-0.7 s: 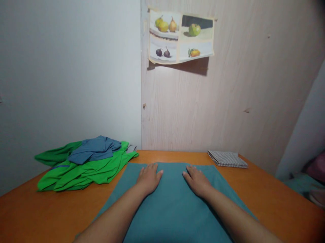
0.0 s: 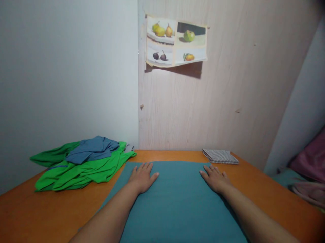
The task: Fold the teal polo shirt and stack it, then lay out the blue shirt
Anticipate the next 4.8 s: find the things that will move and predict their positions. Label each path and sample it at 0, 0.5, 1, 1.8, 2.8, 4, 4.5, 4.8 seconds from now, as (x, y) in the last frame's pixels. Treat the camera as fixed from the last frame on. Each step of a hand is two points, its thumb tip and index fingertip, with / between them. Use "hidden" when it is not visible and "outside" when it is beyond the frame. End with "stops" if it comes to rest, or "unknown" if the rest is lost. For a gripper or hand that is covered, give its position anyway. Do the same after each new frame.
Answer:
teal polo shirt: (177, 202) (177, 202) (177, 202) (172, 211) (173, 223) outside stops
left hand: (158, 173)/(152, 164) (156, 183)/(154, 180) (143, 204)/(139, 188) (140, 212)/(136, 195) (139, 212)/(135, 195) (139, 214)/(135, 196) (140, 215)/(136, 197) (140, 218)/(137, 200)
right hand: (201, 172)/(204, 167) (189, 187)/(192, 178) (211, 207)/(214, 192) (267, 239)/outside (269, 232)/(269, 223) (283, 240)/(269, 229) (248, 235)/(241, 211) (212, 217)/(209, 203)

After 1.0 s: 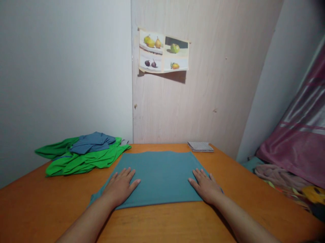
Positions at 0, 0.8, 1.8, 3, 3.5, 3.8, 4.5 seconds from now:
teal polo shirt: (161, 178) (159, 178) (159, 179) (155, 188) stops
left hand: (139, 181)/(135, 171) (136, 185)/(132, 176) (136, 186)/(132, 177) (136, 187)/(132, 177) (136, 187)/(133, 177) (137, 188)/(134, 179) (133, 186)/(127, 177)
right hand: (189, 180)/(193, 172) (221, 193)/(230, 202) (221, 188)/(223, 184) (229, 192)/(224, 188) (209, 191)/(208, 180) (188, 183)/(187, 177) (168, 184)/(172, 173)

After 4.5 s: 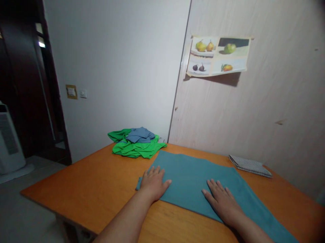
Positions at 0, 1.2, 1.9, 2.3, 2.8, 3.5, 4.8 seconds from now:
left hand: (170, 181)/(164, 171) (169, 182)/(163, 171) (167, 202)/(161, 184) (206, 206)/(199, 187) unknown
right hand: (204, 193)/(208, 182) (211, 188)/(216, 180) (213, 211)/(218, 198) (212, 210)/(217, 197) (213, 212)/(218, 199) (195, 175)/(200, 167) (222, 176)/(231, 174)

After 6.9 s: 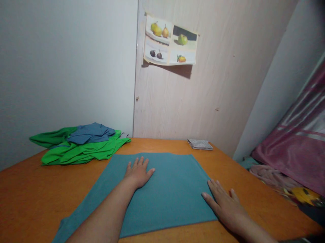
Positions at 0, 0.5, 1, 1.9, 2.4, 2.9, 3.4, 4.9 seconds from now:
right hand: (203, 195)/(207, 182) (189, 193)/(192, 177) (172, 186)/(176, 172) (155, 167)/(159, 159) stops

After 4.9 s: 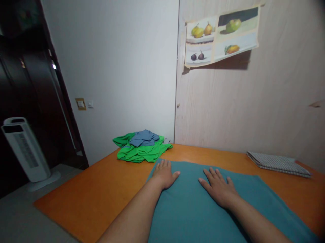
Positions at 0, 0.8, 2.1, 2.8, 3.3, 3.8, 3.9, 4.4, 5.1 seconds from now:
teal polo shirt: (201, 204) (201, 204) (201, 204) (199, 204) (225, 189) (210, 200) (206, 194) (231, 178) (210, 152)
left hand: (180, 171)/(170, 162) (179, 172)/(171, 164) outside outside (266, 153)/(269, 156) (230, 103)/(228, 102) unknown
right hand: (200, 180)/(205, 171) (205, 176)/(213, 169) outside outside outside/(210, 212) outside/(187, 228) outside/(187, 234) (286, 235)/(272, 227) (278, 136)/(276, 138)

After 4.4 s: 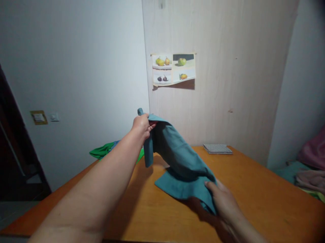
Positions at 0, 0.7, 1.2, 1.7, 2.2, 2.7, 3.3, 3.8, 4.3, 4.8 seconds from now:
teal polo shirt: (183, 161) (174, 148) (178, 173) (179, 183) (176, 193) (180, 195) stops
left hand: (149, 115)/(150, 115) (138, 121)/(137, 122) (139, 177)/(137, 178) (132, 190)/(128, 187) (122, 194)/(119, 197) (160, 196)/(160, 185) (162, 206)/(160, 191) (166, 202)/(168, 197) (164, 206)/(170, 205) (163, 204)/(170, 204)
right hand: (204, 181)/(202, 181) (207, 133)/(207, 134) (229, 181)/(226, 178) (241, 196)/(232, 186) (257, 218)/(245, 210) (226, 192)/(223, 184) (216, 196)/(218, 182) (210, 196)/(213, 184) unknown

